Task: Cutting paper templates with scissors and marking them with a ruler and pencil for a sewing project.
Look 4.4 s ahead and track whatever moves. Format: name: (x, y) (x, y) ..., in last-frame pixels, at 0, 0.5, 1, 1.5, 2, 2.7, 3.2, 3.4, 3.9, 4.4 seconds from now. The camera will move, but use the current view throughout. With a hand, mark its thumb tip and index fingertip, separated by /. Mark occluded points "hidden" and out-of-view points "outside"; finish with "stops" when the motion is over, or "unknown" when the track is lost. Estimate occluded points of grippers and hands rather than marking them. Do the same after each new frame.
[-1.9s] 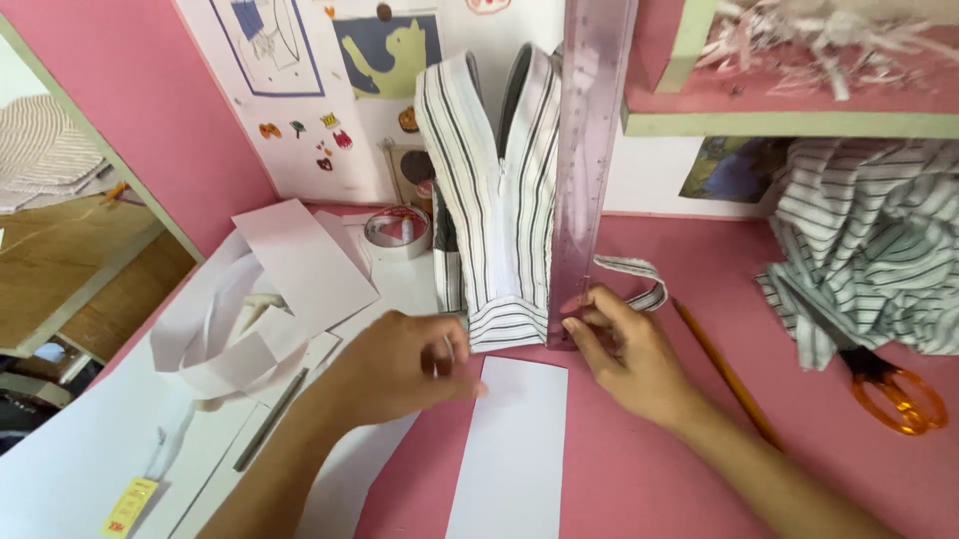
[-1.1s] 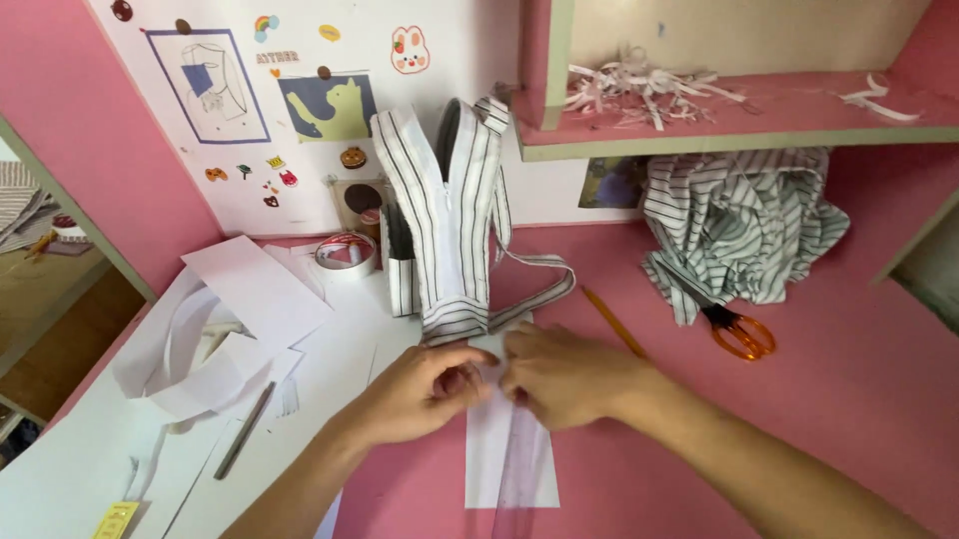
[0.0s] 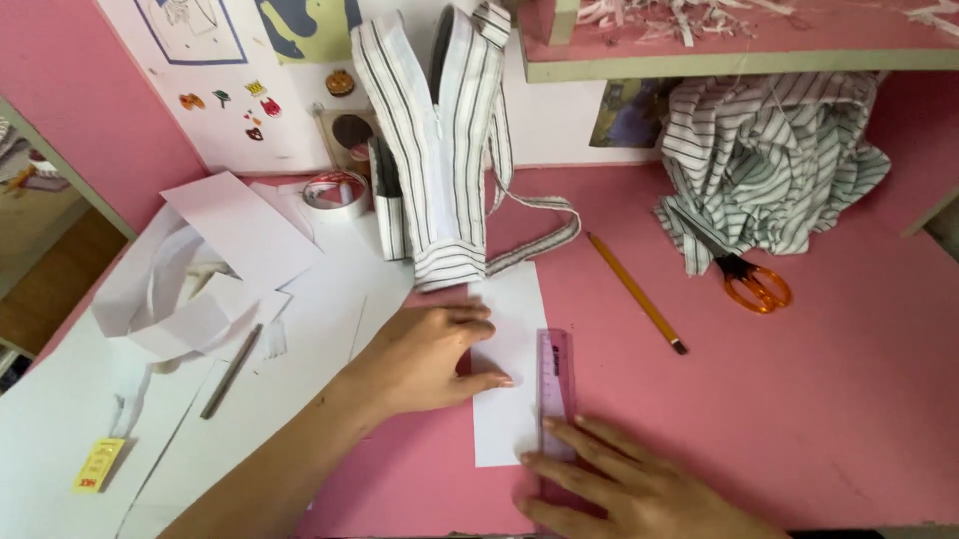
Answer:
transparent pink ruler: (556, 442) (582, 228) (480, 408) (556, 350) (597, 425) (588, 349) (588, 335) stops
orange pencil: (637, 293) (637, 293) (637, 293) (637, 293) (637, 293) (674, 298) (724, 265) (712, 277) (705, 312) (706, 326)
white paper strip: (509, 364) (556, 407) (587, 428) (597, 416) (558, 408) (557, 366) stops
left hand: (510, 385)/(485, 341) (559, 444)/(587, 425) (556, 412)/(556, 414) (515, 391)/(537, 346) (549, 358)/(567, 279) (579, 386)/(590, 305) (566, 335)/(581, 308) (573, 343)/(583, 308) (572, 342)/(584, 308) (584, 356)/(585, 308)
right hand: (580, 518)/(523, 500) (662, 342)/(663, 295) (582, 370)/(550, 371) (572, 525)/(576, 478) (576, 378)/(576, 369) (666, 241)/(640, 234) (701, 210)/(676, 271) (656, 234)/(622, 248) (604, 314)/(658, 319) (586, 342)/(639, 335)

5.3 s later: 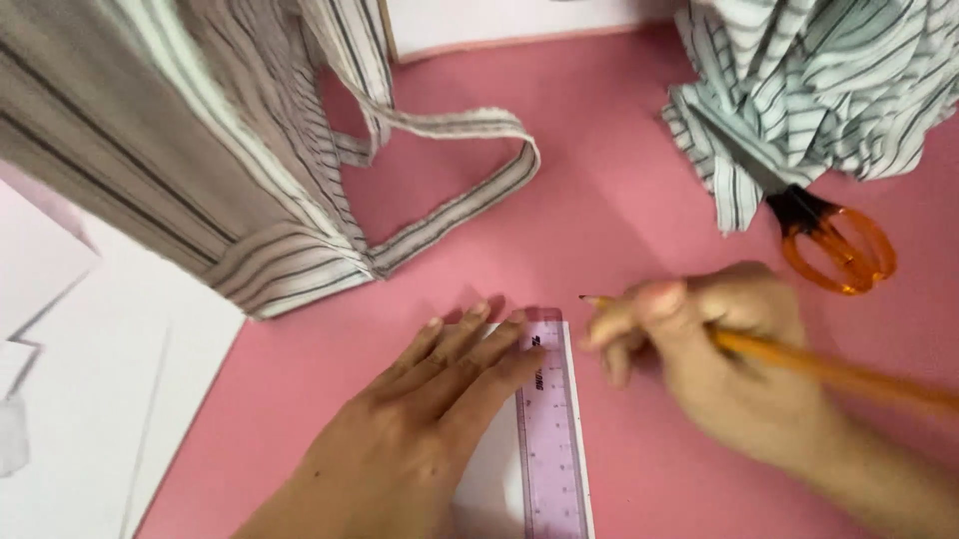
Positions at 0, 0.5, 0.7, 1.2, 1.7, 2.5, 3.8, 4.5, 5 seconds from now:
transparent pink ruler: (550, 442) (411, 445) (375, 511) outside outside outside outside outside outside
orange pencil: (787, 356) (775, 457) (770, 494) outside (787, 419) (724, 347) (742, 378) (886, 402) (844, 337)
white paper strip: (494, 476) (493, 464) (504, 474) (656, 406) (566, 369) (533, 424) (525, 416) (526, 407) (526, 407)
left hand: (493, 435)/(538, 344) (424, 415)/(498, 338) (448, 430)/(488, 358) outside outside outside/(578, 534) outside outside outside/(614, 528)
right hand: (649, 298)/(598, 338) outside/(623, 495) outside (709, 449)/(710, 379) (610, 343)/(652, 353) (528, 293)/(554, 346) (529, 298)/(528, 358) (607, 306)/(585, 346) (571, 317)/(634, 359)

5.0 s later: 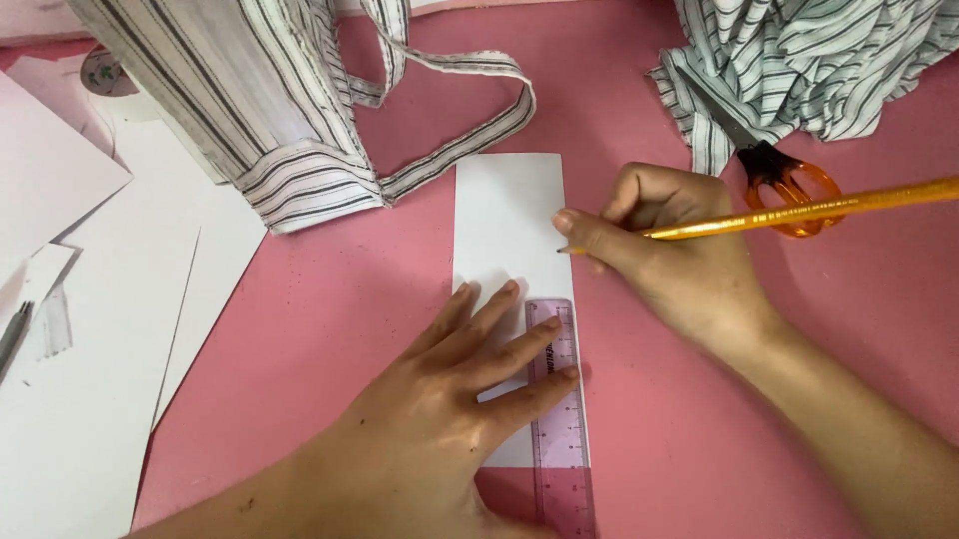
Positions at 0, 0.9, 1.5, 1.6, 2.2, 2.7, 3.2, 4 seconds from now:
transparent pink ruler: (559, 427) (560, 419) (559, 421) (559, 422) (474, 380) (513, 385) (514, 359) (518, 360)
orange pencil: (764, 220) (760, 185) (750, 189) (787, 172) (701, 418) (740, 255) (702, 240) (708, 236)
white paper strip: (515, 302) (515, 302) (515, 302) (515, 302) (537, 325) (563, 360) stops
left hand: outside/(581, 378) (545, 471)/(579, 375) (536, 473)/(579, 375) (529, 460)/(577, 375) (497, 429)/(454, 270) (541, 432)/(491, 248) (549, 423)/(495, 244) (544, 421)/(495, 245)
right hand: (557, 219)/(606, 249) (566, 240)/(650, 265) (565, 246)/(641, 275) (592, 231)/(648, 267) (594, 310)/(584, 260) (551, 225)/(597, 268) (540, 247)/(598, 285) (541, 246)/(595, 286)

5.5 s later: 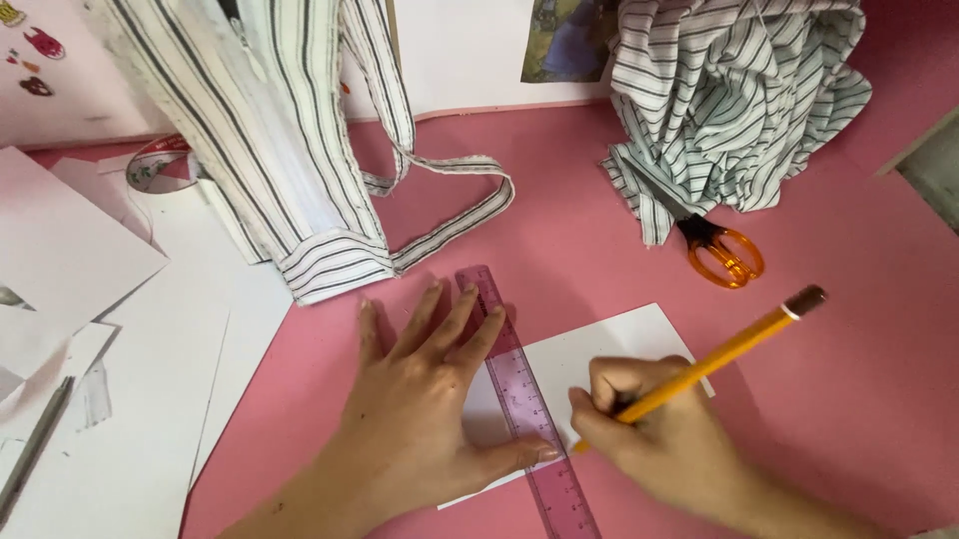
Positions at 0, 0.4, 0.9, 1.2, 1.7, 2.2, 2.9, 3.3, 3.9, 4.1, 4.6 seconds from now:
transparent pink ruler: (526, 413) (509, 440) (352, 385) (334, 329) stops
orange pencil: (700, 370) (674, 242) (719, 112) (620, 225) (576, 225) stops
orange-handled scissors: (697, 231) (697, 231) (697, 231) (697, 231) (694, 229) (696, 234) (630, 232) (638, 232) (574, 258) (569, 252) (627, 224)
white paper strip: (563, 398) (563, 398) (563, 398) (552, 378) (542, 395) (535, 404) (505, 365) (499, 367) (491, 365) (484, 359) (480, 348)
left hand: (554, 458)/(497, 305) (546, 463)/(496, 306) (441, 376)/(445, 284) (499, 458)/(508, 318) (489, 478)/(497, 334) (481, 483)/(507, 352) (470, 449)/(476, 304) (468, 442)/(470, 309) (497, 443)/(482, 300) (513, 423)/(484, 290) (460, 379)/(451, 254)
right hand: (571, 396)/(632, 422) (532, 240)/(548, 274) (620, 189)/(598, 230) (588, 248)/(622, 260) (752, 269)/(711, 229) (729, 260)/(727, 222) (613, 267)/(625, 235) (612, 255)/(631, 273) (553, 288)/(554, 295) (546, 279)/(542, 281) (614, 256)/(592, 201)

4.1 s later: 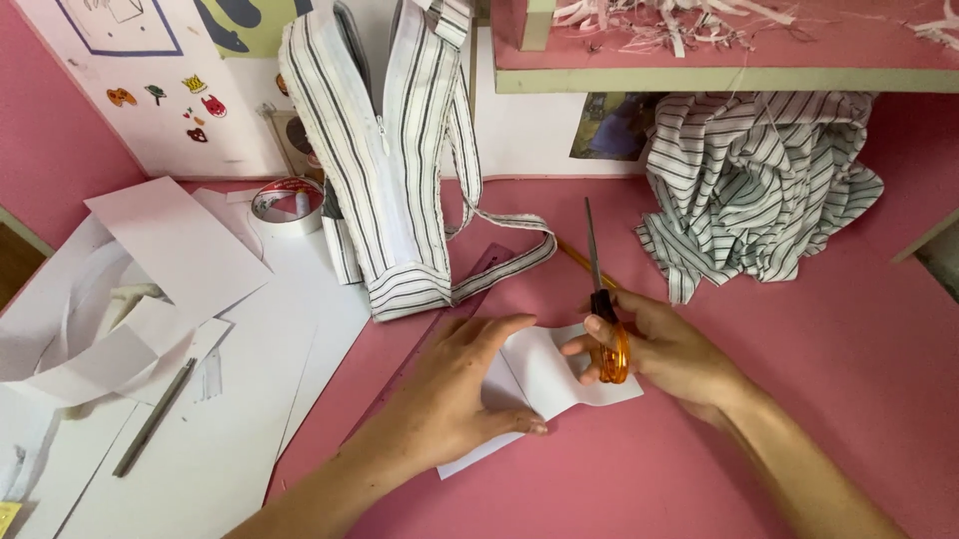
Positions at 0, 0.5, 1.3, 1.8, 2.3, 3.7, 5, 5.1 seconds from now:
orange-handled scissors: (602, 304) (654, 284) (709, 269) (692, 275) (564, 371) (560, 379) stops
white paper strip: (527, 380) (527, 367) (540, 280) (549, 264) (491, 228) (505, 251) stops
left hand: (548, 434)/(532, 325) (513, 386)/(513, 292) (488, 320)/(492, 339) (472, 317)/(482, 317) (425, 284)/(438, 286) (444, 296)/(451, 319) stops
right hand: (583, 321)/(579, 323) (639, 307)/(625, 262) (686, 273)/(663, 246) (663, 264)/(679, 236) (540, 406)/(528, 379) (529, 406)/(524, 384) (524, 403)/(535, 392) (523, 405)/(533, 391)

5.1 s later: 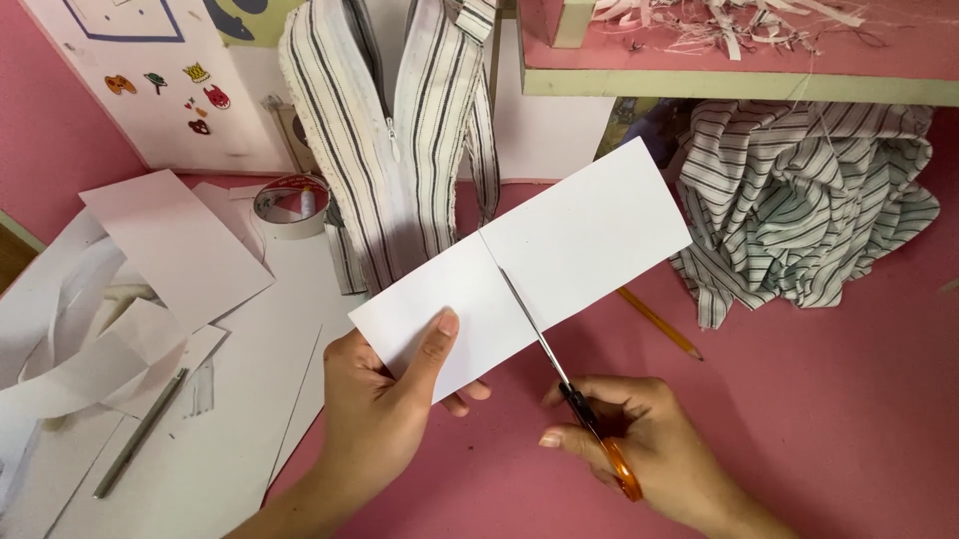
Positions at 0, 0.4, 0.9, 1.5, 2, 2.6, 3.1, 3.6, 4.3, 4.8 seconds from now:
orange-handled scissors: (575, 403) (582, 402) (578, 400) (572, 399) (580, 401) (577, 398) (580, 396) (591, 371) (712, 302) (717, 300)
white paper strip: (524, 279) (539, 292) (548, 304) (543, 306) (548, 315) (546, 320) (536, 324) (486, 354) (552, 462) (552, 462)
small white paper piece: hidden hidden hidden hidden hidden hidden hidden (583, 302) (614, 347) (641, 337)
left hand: (453, 319)/(461, 339) (467, 327)/(475, 336) (477, 333)/(480, 349) (473, 331)/(480, 348) (482, 342)/(498, 353) (487, 348)/(505, 362) (487, 349)/(506, 360) (490, 350)/(505, 356) (597, 394)/(585, 314) (621, 343)/(616, 315)
right hand: (539, 440)/(550, 424) (556, 434)/(544, 414) (541, 429)/(579, 441) (537, 429)/(586, 445) (548, 424)/(540, 415) (543, 427)/(532, 400) (543, 426)/(544, 415) (556, 397)/(576, 407) (676, 291)/(683, 294) (683, 295)/(704, 292)

